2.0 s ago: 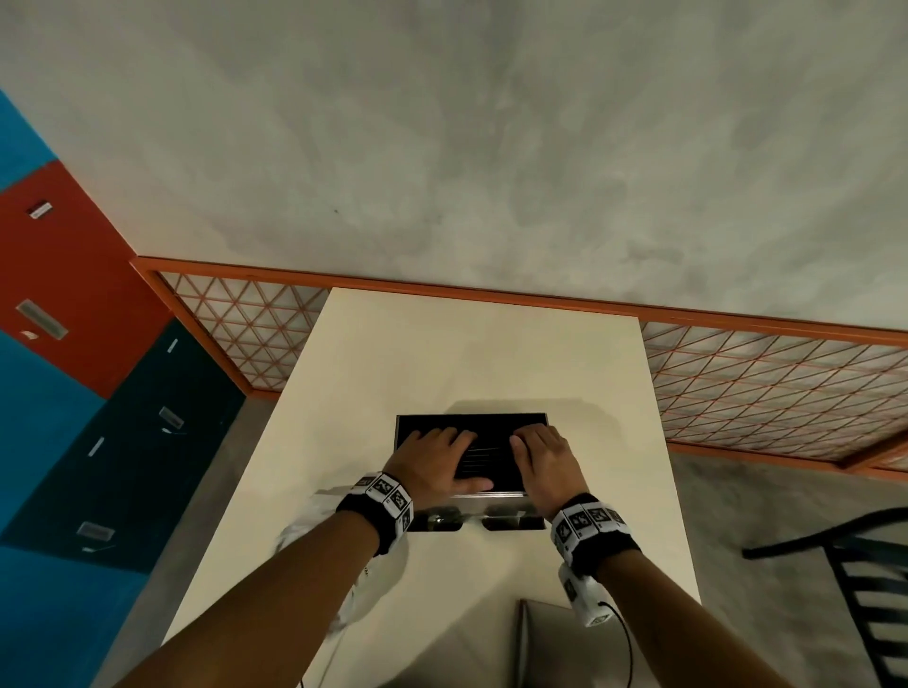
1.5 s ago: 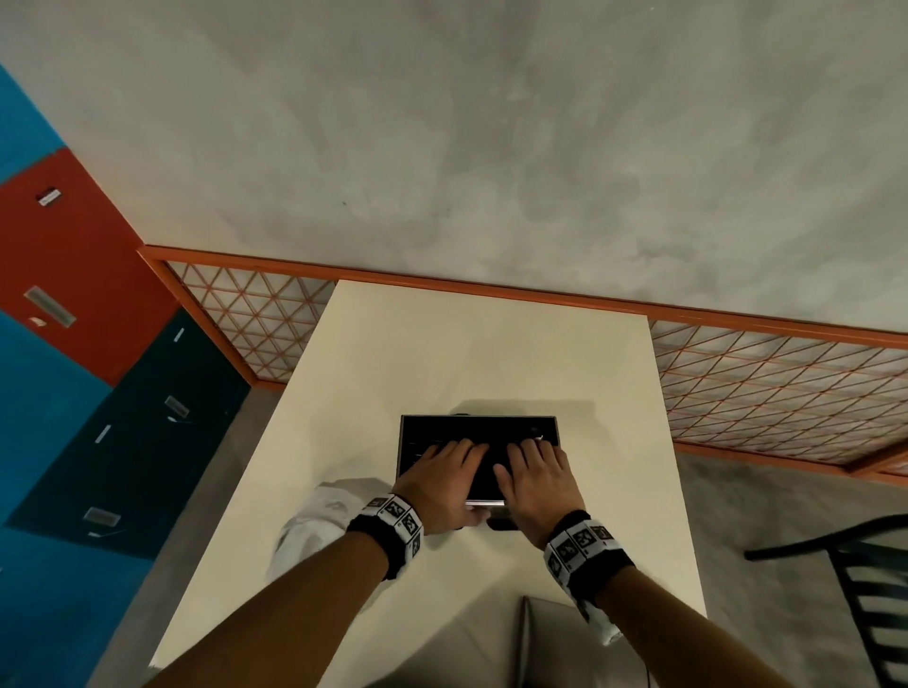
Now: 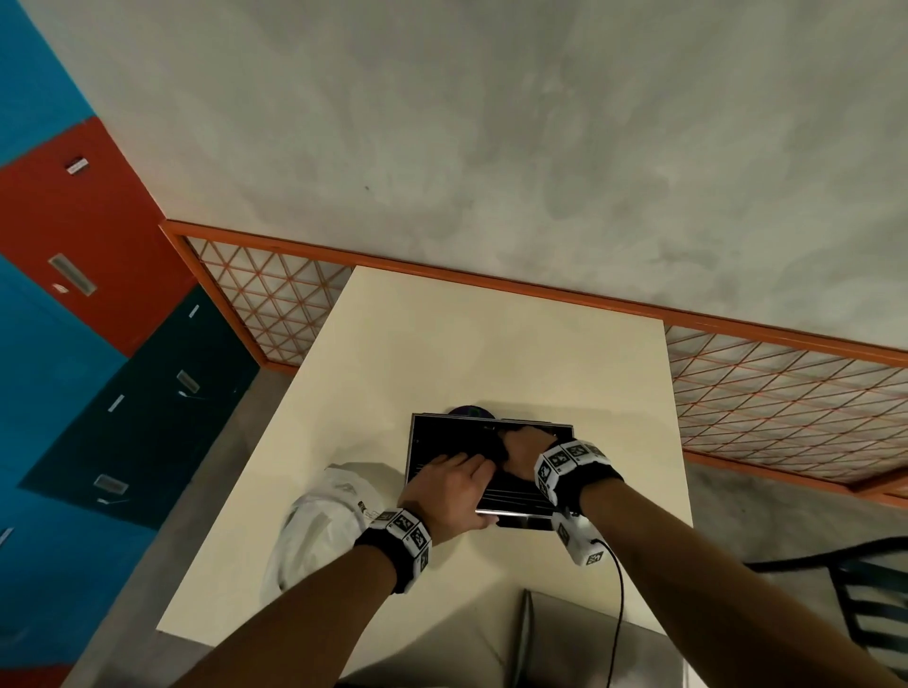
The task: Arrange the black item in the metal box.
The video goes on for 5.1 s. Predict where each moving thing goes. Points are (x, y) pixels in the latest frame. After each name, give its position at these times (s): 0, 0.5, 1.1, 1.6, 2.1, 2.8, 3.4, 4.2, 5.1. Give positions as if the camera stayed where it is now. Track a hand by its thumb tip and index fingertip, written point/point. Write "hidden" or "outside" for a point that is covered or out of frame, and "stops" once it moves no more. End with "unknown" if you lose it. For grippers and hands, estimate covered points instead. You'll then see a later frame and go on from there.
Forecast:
bundle of black straws: (495, 474) (495, 472) (498, 443) (508, 420) (509, 433) (512, 440) (496, 441) (498, 442) (492, 455)
left hand: (494, 521)/(485, 481) (491, 518)/(480, 483) (509, 488)/(486, 447) (495, 463)/(473, 417) (520, 441)/(497, 395) (498, 444)/(489, 421) (498, 469)/(473, 430) (511, 462)/(495, 432) (504, 501)/(494, 430)
right hand: (496, 457)/(501, 445) (503, 451)/(507, 454) (536, 426)/(540, 431) (572, 428)/(569, 431) (554, 437)/(549, 426) (554, 414)/(564, 425) (530, 417)/(533, 434) (532, 429)/(530, 434) (507, 485)/(509, 456)

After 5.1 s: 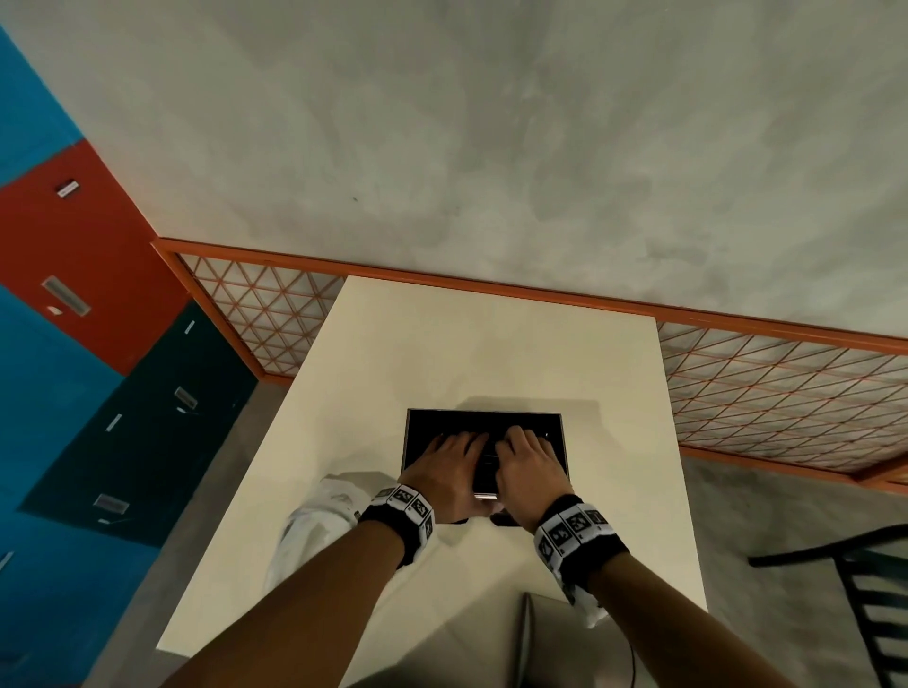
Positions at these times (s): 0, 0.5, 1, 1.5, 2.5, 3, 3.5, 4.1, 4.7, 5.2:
shiny metal box: (485, 461) (486, 469) (487, 476) (486, 475) (485, 482) (487, 477) (487, 480) (488, 483) (481, 475) (486, 464)
bundle of black straws: (487, 460) (485, 474) (486, 486) (487, 487) (486, 494) (487, 489) (488, 492) (490, 498) (465, 437) (490, 459)
left hand: (500, 505)/(488, 435) (498, 519)/(485, 461) (496, 528)/(479, 485) (498, 530)/(477, 486) (495, 535)/(475, 493) (495, 536)/(473, 495) (494, 535)/(475, 500) (494, 539)/(480, 504) (497, 505)/(484, 461) (496, 508)/(483, 461)
right hand: (501, 490)/(503, 460) (488, 469)/(498, 480) (489, 464)/(478, 438) (492, 459)/(484, 437) (482, 463)/(466, 437) (490, 460)/(475, 445) (490, 467)/(481, 455) (491, 469)/(485, 457) (488, 438)/(474, 418) (518, 451)/(510, 440)

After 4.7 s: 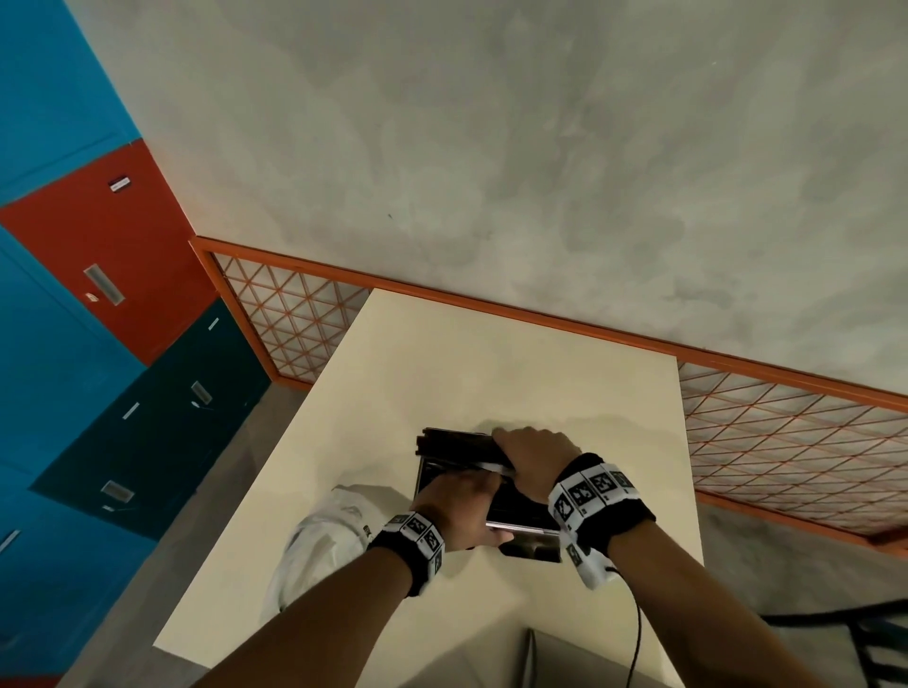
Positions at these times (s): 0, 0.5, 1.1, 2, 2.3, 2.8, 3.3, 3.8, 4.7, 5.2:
bundle of black straws: (482, 461) (505, 486) (505, 491) (512, 485) (506, 489) (501, 511) (501, 521) (500, 524) (513, 499) (513, 493)
left hand: (508, 534)/(498, 487) (507, 537)/(497, 487) (519, 533)/(496, 475) (522, 522)/(502, 459) (502, 530)/(485, 472) (502, 552)/(486, 503) (501, 560)/(482, 518) (499, 562)/(482, 515) (510, 534)/(499, 479) (517, 522)/(507, 459)
right hand: (507, 464)/(494, 443) (534, 480)/(526, 468) (517, 468)/(515, 462) (550, 444)/(538, 457) (523, 474)/(525, 483) (494, 473)/(493, 465) (491, 480)/(485, 451) (497, 484)/(498, 482) (526, 478)/(522, 478) (522, 470)/(503, 468)

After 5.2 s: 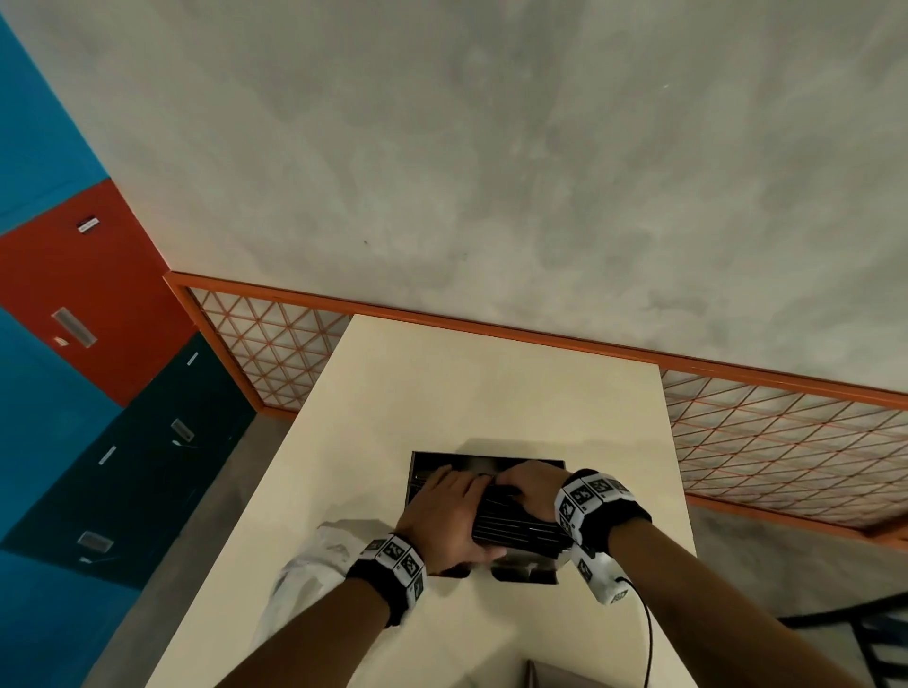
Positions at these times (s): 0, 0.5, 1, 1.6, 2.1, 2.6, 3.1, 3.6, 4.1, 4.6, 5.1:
shiny metal box: (485, 514) (491, 515) (491, 515) (487, 516) (489, 516) (490, 524) (488, 528) stops
bundle of black straws: (502, 519) (517, 508) (511, 506) (494, 515) (489, 525) (492, 532) (492, 537) (492, 548) stops
left hand: (508, 551)/(495, 484) (515, 544)/(507, 487) (524, 542)/(509, 487) (499, 560)/(487, 487) (500, 571)/(483, 507) (506, 584)/(501, 486) (503, 592)/(511, 502) (498, 592)/(498, 520) (498, 595)/(493, 526) (498, 606)/(487, 523) (500, 597)/(487, 526)
right hand: (510, 495)/(492, 494) (557, 449)/(550, 467) (567, 466)/(552, 464) (522, 471)/(516, 478) (486, 571)/(496, 500) (493, 586)/(499, 527) (505, 605)/(502, 542) (489, 512)/(477, 494) (492, 504)/(490, 502) (493, 523)/(496, 526) (503, 601)/(497, 519)

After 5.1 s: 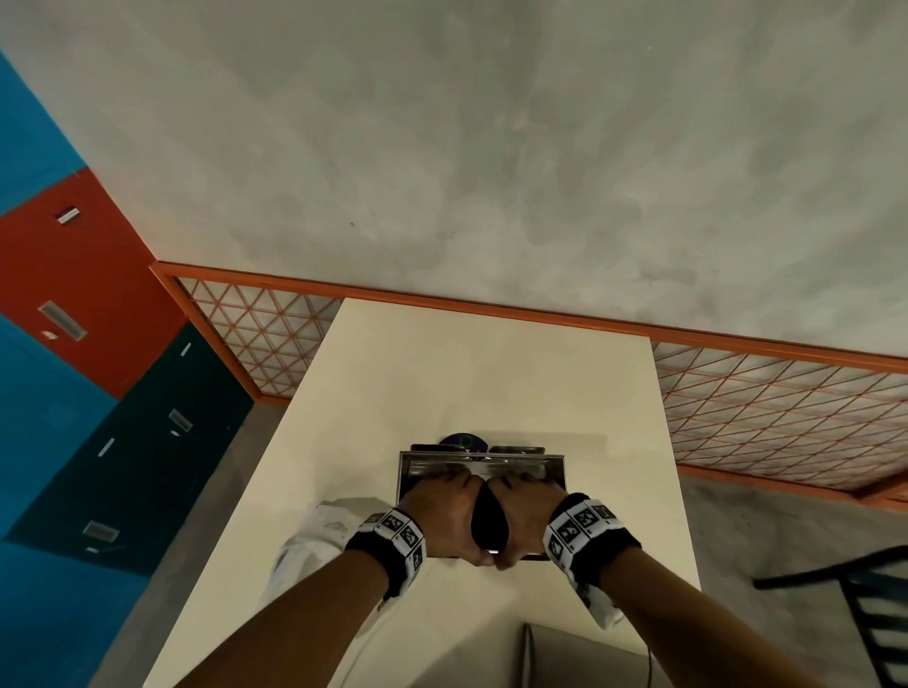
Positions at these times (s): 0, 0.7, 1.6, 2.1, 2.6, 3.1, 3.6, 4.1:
bundle of black straws: (487, 516) (485, 512) (480, 526) (485, 513) (482, 498) (481, 509) stops
left hand: (495, 563)/(481, 498) (489, 553)/(474, 491) (484, 569)/(473, 512) (490, 558)/(479, 491) (488, 540)/(476, 479) (487, 550)/(470, 503) (486, 562)/(476, 499) (486, 567)/(468, 523)
right hand: (497, 567)/(490, 491) (496, 556)/(491, 485) (497, 561)/(492, 503) (498, 568)/(486, 492) (489, 545)/(485, 477) (495, 560)/(490, 503) (493, 567)/(487, 498) (495, 493)/(507, 487)

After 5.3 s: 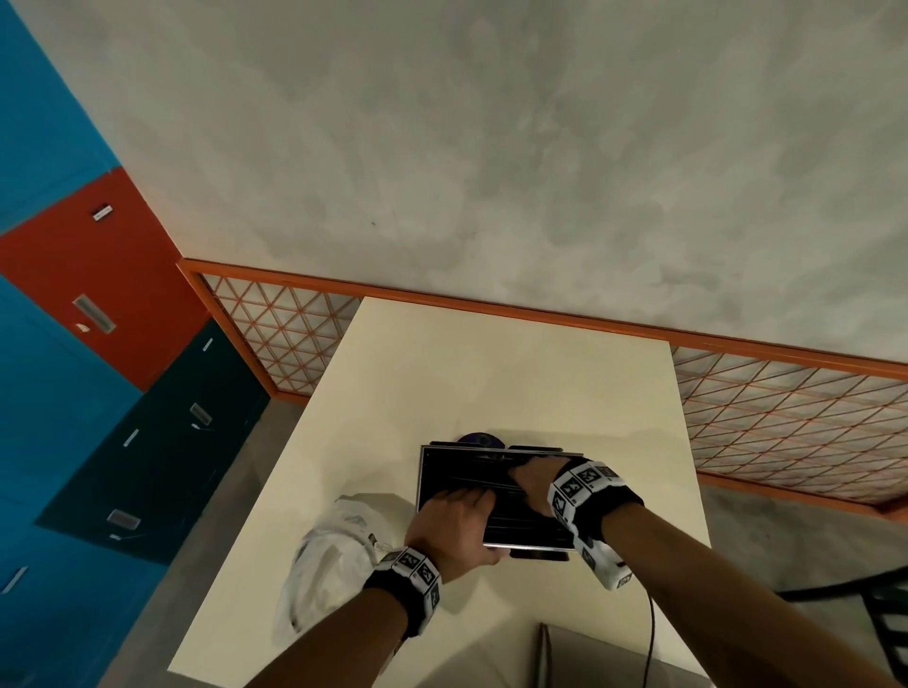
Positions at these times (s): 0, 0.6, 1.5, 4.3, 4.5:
bundle of black straws: (504, 504) (498, 473) (504, 457) (512, 490) (498, 506)
left hand: (504, 548)/(488, 511) (507, 529)/(494, 485) (508, 521)/(501, 476) unknown
right hand: (524, 489)/(517, 480) (532, 456)/(525, 449) (561, 460)/(554, 458) (430, 504)/(437, 507) (468, 455)/(488, 473)

